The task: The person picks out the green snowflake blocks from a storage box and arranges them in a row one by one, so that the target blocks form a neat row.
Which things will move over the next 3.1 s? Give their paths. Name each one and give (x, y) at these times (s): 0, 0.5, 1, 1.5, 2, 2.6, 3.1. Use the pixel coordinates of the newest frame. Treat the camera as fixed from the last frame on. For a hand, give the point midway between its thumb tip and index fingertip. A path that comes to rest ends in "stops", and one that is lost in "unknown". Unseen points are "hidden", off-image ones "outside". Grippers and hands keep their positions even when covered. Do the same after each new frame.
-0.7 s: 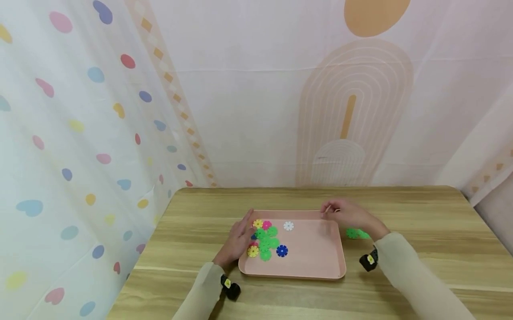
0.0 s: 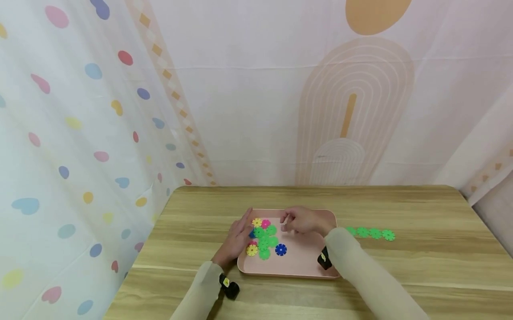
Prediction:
green snowflake block: (271, 230) (271, 230) (271, 230) (271, 230) (271, 231) (274, 228) (279, 221)
right hand: (270, 226) (260, 228) (258, 230) (259, 230) (261, 230) (264, 225) (267, 217)

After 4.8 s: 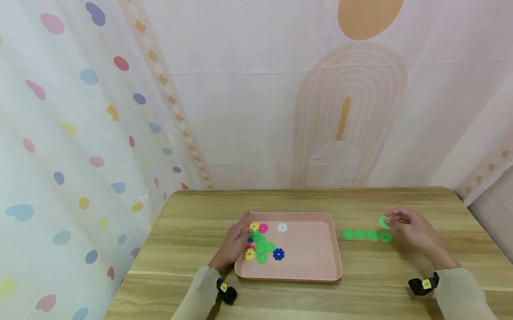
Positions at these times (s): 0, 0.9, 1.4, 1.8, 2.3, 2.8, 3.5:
green snowflake block: (385, 222) (399, 235) stops
right hand: (371, 218) (387, 230) (385, 232) (385, 232) (385, 230) (364, 220) (308, 211)

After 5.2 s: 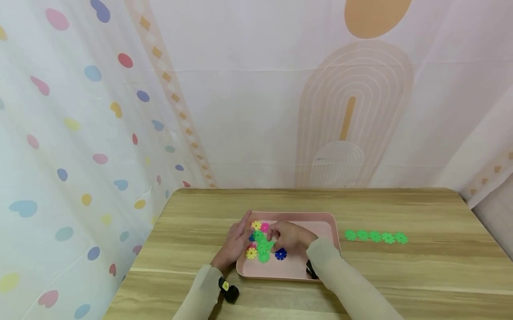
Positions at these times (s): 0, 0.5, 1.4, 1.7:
green snowflake block: (272, 246) (272, 245) (274, 243) (279, 237)
right hand: (259, 245) (260, 245) (263, 238) (265, 231)

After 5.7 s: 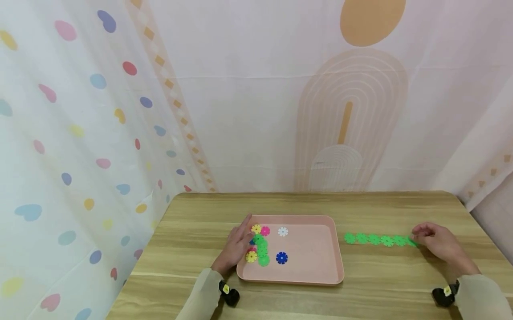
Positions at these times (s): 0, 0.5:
right hand: (398, 231) (368, 217)

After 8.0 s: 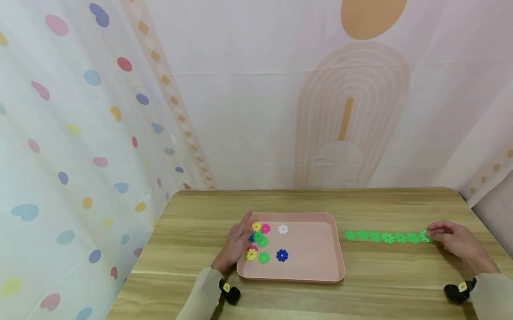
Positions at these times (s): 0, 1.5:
right hand: (413, 229) (367, 212)

